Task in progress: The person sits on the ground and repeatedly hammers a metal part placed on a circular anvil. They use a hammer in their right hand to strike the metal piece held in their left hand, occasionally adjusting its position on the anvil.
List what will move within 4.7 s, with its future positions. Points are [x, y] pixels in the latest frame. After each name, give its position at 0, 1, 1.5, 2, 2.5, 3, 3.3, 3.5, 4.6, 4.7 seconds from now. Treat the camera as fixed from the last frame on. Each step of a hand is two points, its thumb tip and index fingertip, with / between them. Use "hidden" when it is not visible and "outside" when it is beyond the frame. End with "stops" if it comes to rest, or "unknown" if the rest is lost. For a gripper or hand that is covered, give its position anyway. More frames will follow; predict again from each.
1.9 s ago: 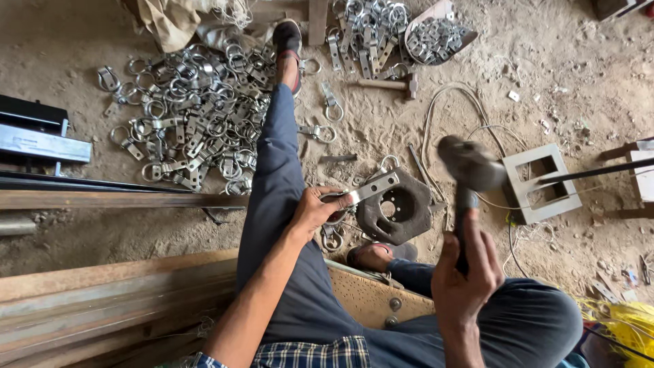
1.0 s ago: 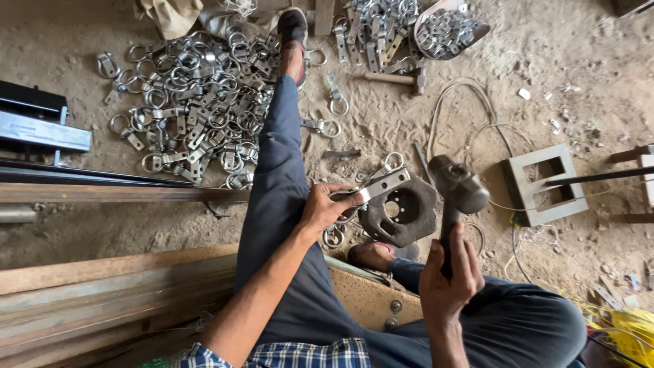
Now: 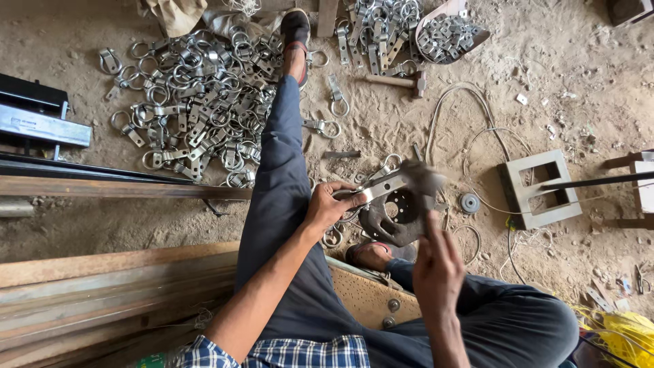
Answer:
dark-handled steel hammer: [426, 202] [409, 212] [431, 199] [404, 211] [461, 210] [408, 205] [442, 206] [403, 205] [407, 211] [412, 209]
left hand: [364, 199]/[359, 192] [365, 196]/[363, 189] [362, 195]/[360, 187] [363, 193]/[362, 188] [361, 192]/[355, 186] [360, 191]/[355, 185] [360, 193]/[353, 186] [360, 194]/[355, 188] [355, 188]/[354, 182] [353, 188]/[353, 182]
right hand: [422, 237]/[432, 211] [417, 236]/[413, 214] [432, 241]/[440, 213] [412, 247]/[408, 219] [440, 245]/[448, 223] [418, 244]/[421, 217] [425, 240]/[437, 219] [403, 241]/[410, 215] [412, 248]/[417, 219] [414, 244]/[421, 217]

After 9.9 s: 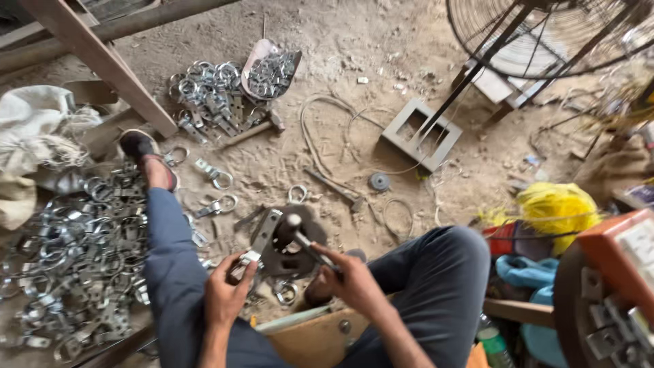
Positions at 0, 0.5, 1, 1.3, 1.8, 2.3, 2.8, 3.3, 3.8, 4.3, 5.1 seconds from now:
left hand: [256, 263]/[248, 255] [260, 264]/[252, 267] [253, 263]/[258, 264] [256, 264]/[260, 266] [247, 270]/[257, 266] [254, 264]/[257, 264] stops
right hand: [323, 271]/[314, 244] [318, 283]/[310, 254] [321, 282]/[313, 250] [322, 281]/[315, 250] [322, 280]/[314, 249] [321, 281]/[313, 249] [322, 278]/[315, 247] [321, 279]/[313, 249] [319, 277]/[315, 252] [321, 280]/[316, 255] [312, 270]/[301, 247]

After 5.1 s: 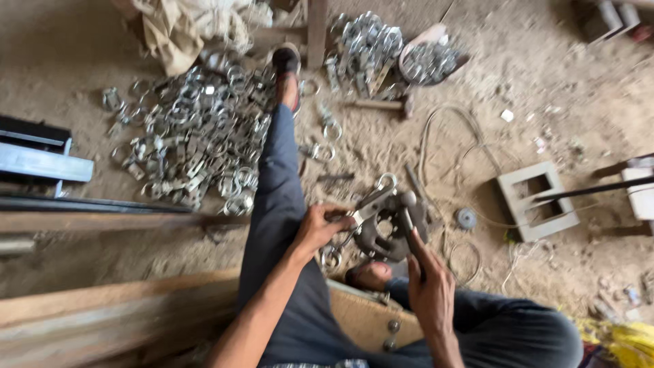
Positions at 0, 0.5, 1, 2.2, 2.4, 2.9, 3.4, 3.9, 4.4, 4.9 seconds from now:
dark-handled steel hammer: [408, 219] [401, 233] [404, 233] [406, 230] [414, 232] [406, 230] [403, 230] [470, 213] [476, 190] [458, 195]
steel strap bracket with ring: [361, 213] [360, 211] [361, 210] [363, 210] [369, 210] [362, 206] [361, 208] [362, 208] [352, 197] [346, 193]
left hand: [353, 220]/[352, 210] [350, 219]/[350, 210] [351, 218]/[349, 211] [355, 217]/[353, 208] [357, 215]/[355, 208] [352, 210]/[349, 210] [351, 211]/[347, 209] [355, 214]/[348, 210] [343, 197]/[340, 213] [331, 193]/[326, 216]
right hand: [411, 256]/[415, 230] [408, 270]/[412, 245] [407, 270]/[413, 243] [413, 268]/[418, 242] [416, 268]/[421, 240] [408, 266]/[414, 239] [405, 267]/[412, 240] [449, 250]/[462, 227] [472, 233]/[479, 215] [464, 229]/[468, 203]

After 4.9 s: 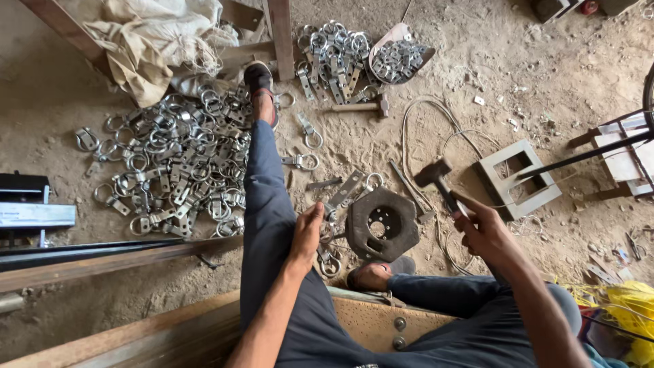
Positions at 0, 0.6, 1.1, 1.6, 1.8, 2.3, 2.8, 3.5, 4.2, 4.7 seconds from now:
dark-handled steel hammer: [442, 186] [495, 218] [462, 269] [454, 260] [451, 241] [434, 221] [438, 213] [443, 208] [428, 212] [427, 213]
steel strap bracket with ring: [334, 200] [341, 201] [346, 208] [349, 212] [353, 215] [345, 213] [353, 215] [357, 221] [346, 209] [349, 213]
dark round iron anvil block: [381, 224] [381, 224] [381, 224] [381, 224] [381, 224] [387, 226] [393, 222] [395, 225] [389, 221] [390, 223]
left hand: [318, 203]/[318, 227] [323, 203]/[339, 204] [327, 204]/[352, 201] [329, 209]/[354, 203] [330, 212]/[354, 207] [328, 209]/[351, 208] [335, 207]/[360, 206] [335, 214]/[359, 214] [327, 206]/[351, 206] [330, 208]/[352, 205]
right hand: [453, 218]/[454, 192] [485, 252]/[494, 234] [462, 298]/[465, 277] [450, 284]/[454, 270] [434, 252]/[435, 260] [417, 243]/[420, 241] [424, 236]/[424, 234] [428, 232]/[430, 230] [415, 237]/[420, 231] [416, 239]/[422, 231]

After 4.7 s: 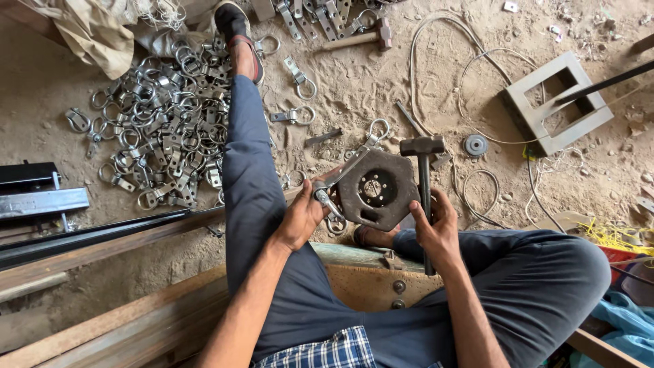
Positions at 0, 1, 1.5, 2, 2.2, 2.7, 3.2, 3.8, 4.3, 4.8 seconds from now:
dark-handled steel hammer: [424, 172] [443, 191] [371, 190] [375, 199] [382, 197] [386, 201] [374, 194] [374, 187] [385, 180] [380, 185]
steel strap bracket with ring: [331, 182] [328, 181] [343, 187] [339, 201] [338, 196] [337, 192] stops
left hand: [306, 179]/[335, 171] [328, 209]/[320, 192] [328, 207]/[334, 195] [332, 209]/[324, 189] [335, 204]/[321, 191] [335, 206]/[325, 192] [325, 215]/[313, 188] [327, 215]/[310, 192] [326, 213]/[308, 188] [327, 213]/[311, 185]
right hand: [410, 203]/[419, 192] [431, 227]/[448, 202] [383, 230]/[382, 198] [383, 235]/[382, 203] [389, 234]/[392, 203] [388, 236]/[392, 207] [386, 232]/[381, 198] [385, 225]/[381, 191] [387, 225]/[387, 195] [386, 224]/[391, 192]

